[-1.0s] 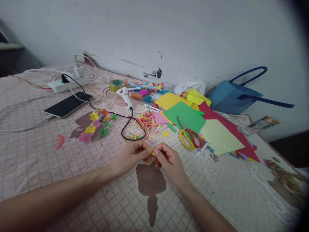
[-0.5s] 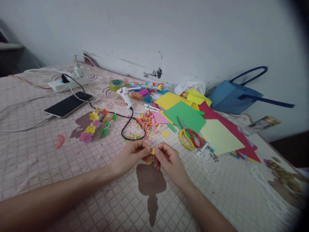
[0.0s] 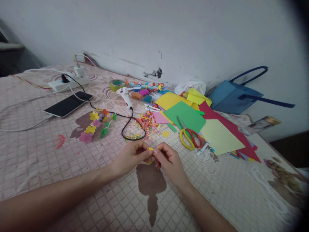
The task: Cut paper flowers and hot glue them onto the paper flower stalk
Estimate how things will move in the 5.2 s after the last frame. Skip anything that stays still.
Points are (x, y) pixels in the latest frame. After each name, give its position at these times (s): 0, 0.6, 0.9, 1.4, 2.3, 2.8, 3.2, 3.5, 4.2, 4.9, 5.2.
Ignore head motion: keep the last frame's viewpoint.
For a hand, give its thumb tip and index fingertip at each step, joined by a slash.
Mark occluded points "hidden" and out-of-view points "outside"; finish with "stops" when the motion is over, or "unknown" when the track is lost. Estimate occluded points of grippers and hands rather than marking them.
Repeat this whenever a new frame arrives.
small folded yellow paper: (151, 150) (152, 152) (152, 152) (151, 152) (150, 151) (153, 152) (153, 152) (154, 151) (153, 146) (150, 139) (151, 142)
scissors with yellow and red handles: (187, 134) (187, 134) (187, 134) (187, 134) (187, 134) (187, 134) (187, 134) (187, 134) (186, 133) (189, 128) (181, 131)
left hand: (155, 152)/(151, 156) (154, 150)/(151, 157) (155, 154)/(151, 158) (155, 153)/(151, 157) (156, 157)/(150, 161) (155, 151)/(150, 157) (154, 150)/(149, 155) (155, 150)/(151, 153) (156, 146)/(151, 147) (153, 138)/(148, 141) (154, 142)/(149, 144)
right hand: (155, 150)/(155, 157) (155, 150)/(155, 157) (154, 152)/(155, 158) (154, 151)/(154, 158) (154, 151)/(156, 158) (155, 149)/(158, 157) (155, 149)/(156, 157) (153, 153)/(155, 158) (185, 135)/(190, 133) (186, 127)/(194, 126) (169, 131)/(171, 134)

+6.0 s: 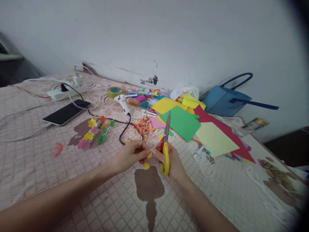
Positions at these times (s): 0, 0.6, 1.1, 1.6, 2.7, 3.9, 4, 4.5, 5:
small folded yellow paper: (150, 154) (146, 140) (141, 131) (141, 132) hidden (141, 133) stops
scissors with yellow and red handles: (165, 145) (167, 149) (157, 156) stops
left hand: (153, 152)/(149, 156) (147, 139)/(144, 143) (141, 131)/(140, 134) (142, 132)/(140, 135) unknown
right hand: (152, 150)/(158, 149) (159, 150)/(157, 152) (150, 161)/(157, 165) (150, 161)/(156, 166) stops

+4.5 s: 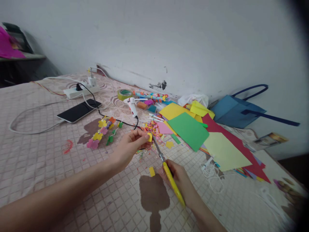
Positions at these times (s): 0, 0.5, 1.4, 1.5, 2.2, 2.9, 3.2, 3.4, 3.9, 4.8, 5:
small folded yellow paper: (150, 137) (149, 137) (149, 136) (149, 137) (149, 138) (149, 138) (149, 137) (152, 142) (159, 168) (160, 169) (161, 165)
scissors with yellow and red handles: (164, 164) (164, 164) (166, 163) (166, 163) (166, 164) (166, 164) (166, 164) (169, 160) (176, 157) (177, 158) (179, 156)
left hand: (150, 136)/(148, 139) (150, 135)/(148, 138) (150, 134)/(147, 137) (150, 135)/(147, 138) (150, 136)/(147, 139) (151, 136)/(147, 139) (151, 135)/(146, 138) (154, 141)/(149, 144) (164, 164)/(161, 166) (165, 166)/(160, 161) (165, 166)/(158, 167)
right hand: (157, 170)/(165, 176) (157, 169)/(164, 176) (158, 169)/(166, 176) (158, 170)/(166, 177) (159, 170)/(165, 178) (158, 171)/(165, 178) (159, 171)/(165, 177) (162, 166)/(167, 174) (162, 164)/(165, 164) stops

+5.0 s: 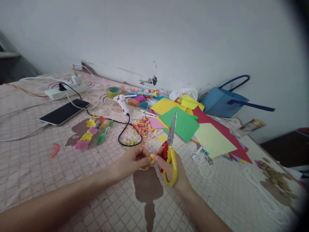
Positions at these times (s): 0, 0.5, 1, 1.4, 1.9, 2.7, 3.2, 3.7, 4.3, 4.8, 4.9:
small folded yellow paper: (152, 159) (149, 150) (141, 135) stops
scissors with yellow and red handles: (169, 148) (167, 149) (157, 156) stops
left hand: (156, 159)/(149, 161) (152, 150)/(147, 153) (142, 134)/(138, 138) stops
right hand: (154, 156)/(158, 157) (157, 152)/(158, 158) (150, 163)/(158, 168) (150, 163)/(158, 168) (149, 162)/(158, 168) (151, 162)/(159, 169) stops

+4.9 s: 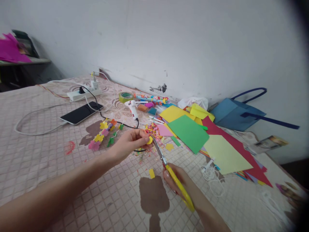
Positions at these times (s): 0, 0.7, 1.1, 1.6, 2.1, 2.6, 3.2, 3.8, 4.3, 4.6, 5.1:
small folded yellow paper: (150, 140) (150, 140) (150, 140) (156, 160) (159, 171) (159, 164) (155, 148) (150, 139) (158, 174) (158, 170) (158, 167)
scissors with yellow and red handles: (167, 167) (166, 166) (167, 166) (175, 158) (174, 159) (176, 158) (168, 164) (164, 167) (175, 161) (173, 161) (177, 159)
left hand: (152, 139)/(148, 142) (151, 139)/(147, 142) (151, 139)/(147, 142) (159, 159)/(154, 161) (162, 171)/(157, 173) (163, 165)/(157, 167) (157, 147)/(152, 151) (151, 139)/(148, 142) (160, 174)/(155, 176) (159, 167)/(156, 169) (163, 170)/(156, 170)
right hand: (161, 172)/(167, 180) (160, 173)/(166, 179) (160, 171)/(167, 179) (164, 165)/(167, 170) (161, 169)/(164, 167) (161, 166)/(163, 165) (163, 166)/(163, 177) (156, 171)/(163, 180) (160, 170)/(162, 167) (160, 171)/(163, 168) (162, 166)/(165, 167)

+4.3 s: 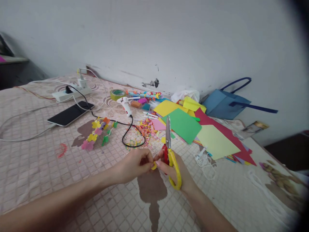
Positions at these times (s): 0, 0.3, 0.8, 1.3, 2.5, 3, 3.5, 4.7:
small folded yellow paper: (154, 166) (154, 162) (154, 160) (147, 138) (144, 134) (145, 135) (144, 134) (143, 132)
scissors with yellow and red handles: (169, 152) (168, 152) (171, 150) (163, 155) hidden hidden (161, 159) (161, 158)
left hand: (156, 166)/(152, 168) (155, 159)/(152, 161) (159, 161)/(152, 163) (149, 138)/(145, 141) (147, 135)/(142, 138) (147, 135)/(142, 137) (146, 134)/(142, 137) (145, 133)/(142, 136)
right hand: (156, 162)/(158, 159) (157, 163)/(159, 160) (158, 158)/(161, 159) (158, 159)/(159, 165) unknown

